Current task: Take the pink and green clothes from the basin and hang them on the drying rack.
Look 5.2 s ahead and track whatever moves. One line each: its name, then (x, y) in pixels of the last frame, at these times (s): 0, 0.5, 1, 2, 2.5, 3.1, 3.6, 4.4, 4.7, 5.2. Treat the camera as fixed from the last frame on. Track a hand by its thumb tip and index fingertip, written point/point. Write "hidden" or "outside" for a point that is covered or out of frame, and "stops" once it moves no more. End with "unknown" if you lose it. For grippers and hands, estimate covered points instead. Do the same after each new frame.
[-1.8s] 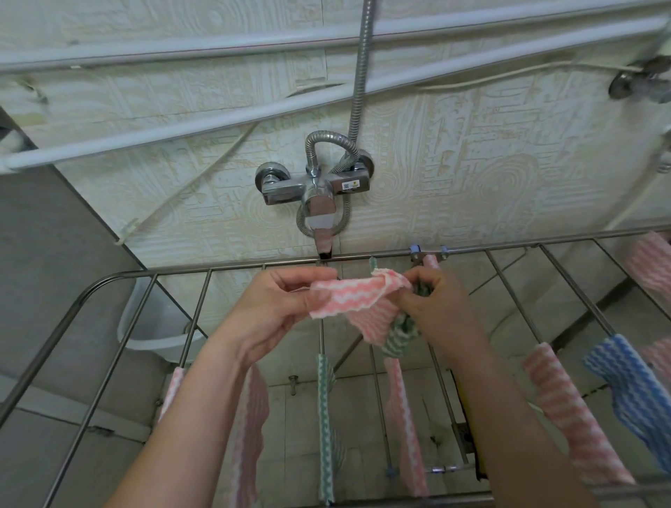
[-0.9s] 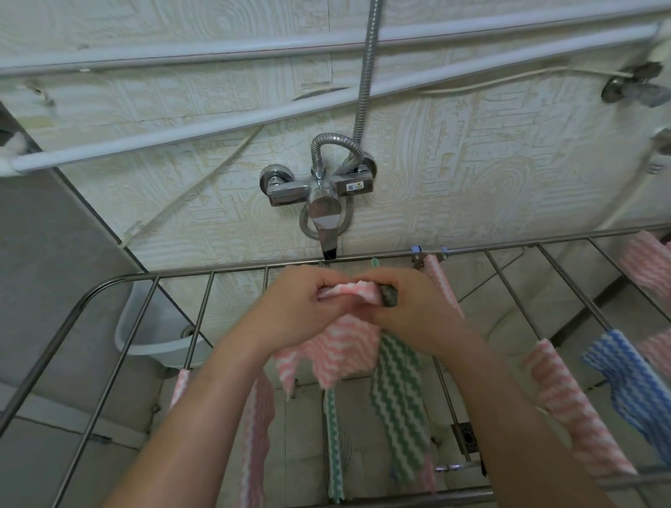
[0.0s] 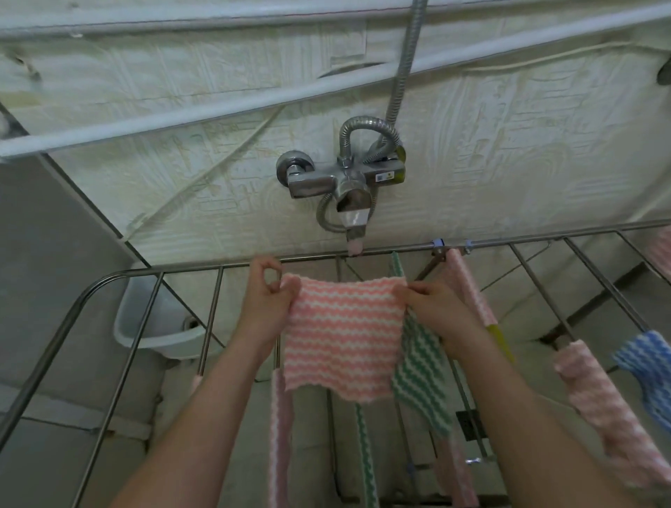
pink and white zigzag cloth: (344, 335) (345, 307) (345, 290) (342, 291) (347, 296) stops
green and white zigzag cloth: (423, 372) (397, 324) (380, 356) (371, 363) (394, 331) (443, 347) (546, 387) (651, 344) (670, 312) (631, 307)
left hand: (297, 278)/(288, 268) (312, 288)/(311, 263) (347, 329)/(343, 321) (355, 324)/(349, 296) (393, 322)/(394, 304) (439, 327)/(426, 316) (540, 432)/(578, 439) (604, 331)/(588, 330) (611, 284)/(620, 273) (555, 282)/(583, 267)
right hand: (394, 285)/(391, 297) (381, 270)/(371, 288) (344, 330)/(354, 337) (353, 334)/(346, 333) (388, 322)/(377, 277) (474, 297)/(468, 292) (546, 340)/(502, 327) outside outside (642, 265)/(640, 252)

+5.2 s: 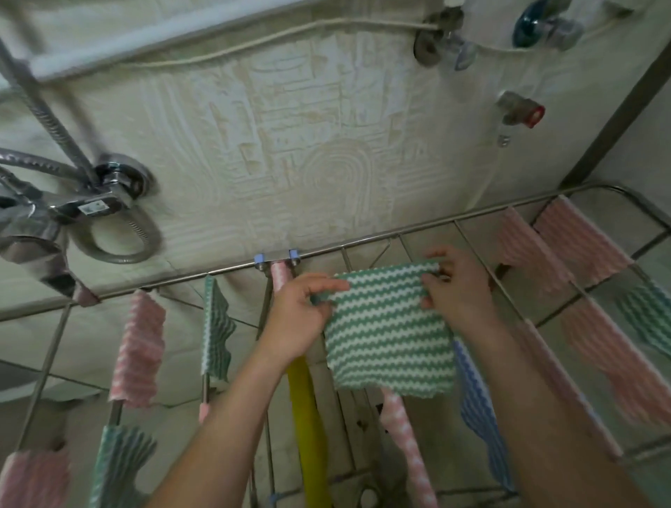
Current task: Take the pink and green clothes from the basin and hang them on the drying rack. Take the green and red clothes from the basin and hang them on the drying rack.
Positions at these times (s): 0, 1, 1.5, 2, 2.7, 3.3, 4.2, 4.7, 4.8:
green and white zigzag cloth: (388, 330) (353, 286) (352, 287) (355, 291) (364, 298) stops
left hand: (328, 304)/(351, 285) (372, 326)/(357, 290) (373, 321)/(360, 288) (362, 327)/(362, 296) (417, 454)/(434, 471) outside outside unknown
right hand: (424, 272)/(421, 258) (361, 315)/(366, 322) (376, 317)/(367, 323) (384, 327)/(374, 324) outside outside outside unknown

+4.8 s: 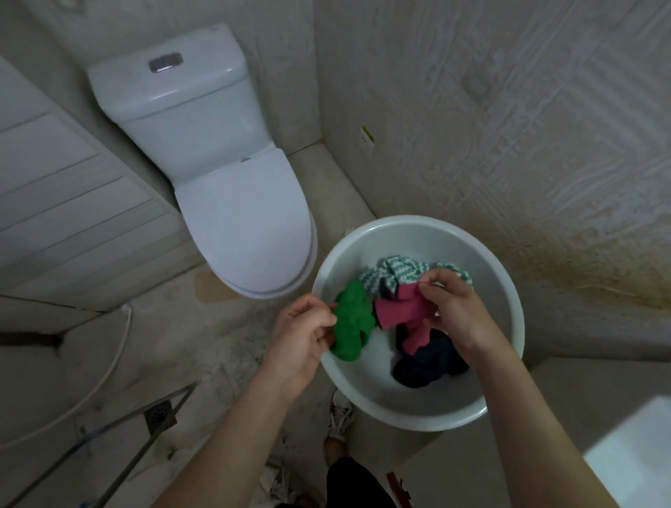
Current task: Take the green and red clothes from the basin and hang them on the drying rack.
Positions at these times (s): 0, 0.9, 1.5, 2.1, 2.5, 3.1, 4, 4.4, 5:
solid green cloth: (352, 319) outside hidden hidden hidden hidden hidden hidden hidden
left hand: (334, 320)/(322, 325) outside unknown
right hand: (420, 285)/(421, 287) outside/(86, 501) unknown

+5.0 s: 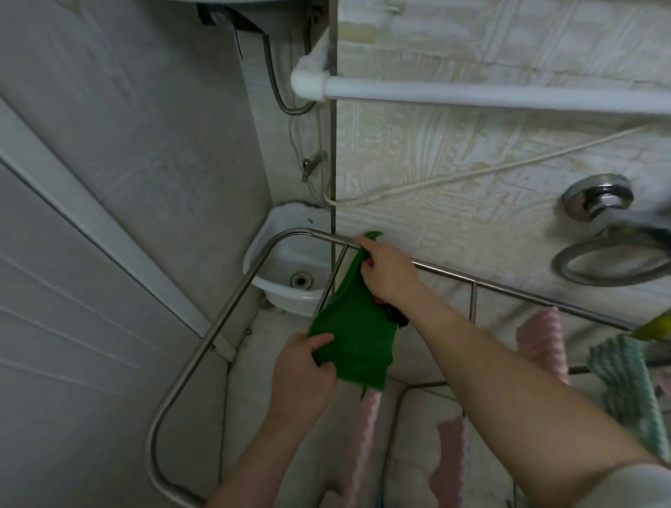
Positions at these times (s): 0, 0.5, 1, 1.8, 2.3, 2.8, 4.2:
solid green cloth: (356, 325) (376, 333) (391, 314) (392, 323) (391, 328) (394, 331) (396, 326)
red and black cloth: (390, 310) (428, 307) (421, 317) (424, 305) (431, 305) (425, 300) (396, 429)
left hand: (322, 362)/(332, 330) (346, 369)/(346, 360) (386, 380)/(388, 372) (377, 383)/(372, 390) (342, 381)/(349, 382) (365, 400)/(366, 397) (390, 402)/(397, 368)
right hand: (365, 259)/(356, 234) (419, 268)/(411, 273) (410, 279)/(409, 278) (403, 261)/(403, 266) (409, 262)/(411, 260) (414, 265)/(412, 259) (392, 390)/(386, 344)

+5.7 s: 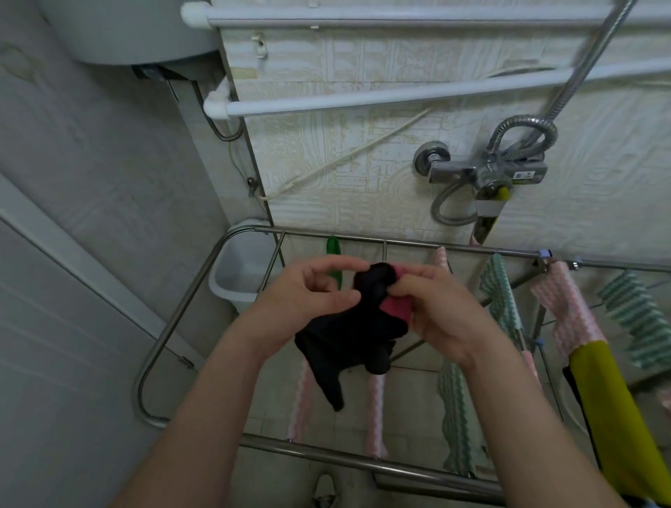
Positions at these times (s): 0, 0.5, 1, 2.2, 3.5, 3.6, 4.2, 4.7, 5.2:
red and black cloth: (356, 327) (377, 281) (381, 222) (382, 297) (380, 285) (379, 286) (378, 279) stops
left hand: (359, 294)/(370, 270) (327, 234)/(332, 249) (332, 188)/(341, 186) (360, 295)/(376, 301) (365, 248)/(373, 243) (368, 247)/(377, 246) (380, 325)/(378, 317) (374, 316)/(372, 318) (386, 303)/(383, 302)
right hand: (385, 293)/(363, 275) (433, 245)/(429, 257) (435, 215)/(421, 213) (384, 263)/(389, 267) (395, 245)/(397, 248) (393, 246)/(391, 249) (381, 324)/(382, 318) (390, 299)/(393, 311) (376, 292)/(385, 299)

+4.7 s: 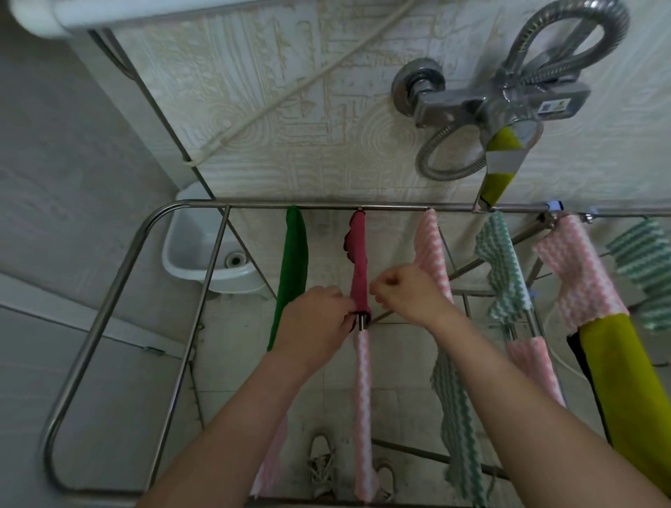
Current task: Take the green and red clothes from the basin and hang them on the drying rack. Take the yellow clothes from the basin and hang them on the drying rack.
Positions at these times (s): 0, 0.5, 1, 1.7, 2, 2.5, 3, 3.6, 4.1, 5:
red and black cloth: (359, 264) (360, 260) (363, 268) (359, 279) (359, 279) hidden hidden hidden hidden hidden
left hand: (353, 313)/(351, 314) (367, 296)/(363, 294) (368, 302)/(361, 281) (508, 387)/(521, 400) outside outside outside outside unknown
right hand: (372, 286)/(376, 299) (353, 278)/(366, 287) (395, 290)/(388, 289) (599, 440)/(590, 454) outside outside outside unknown

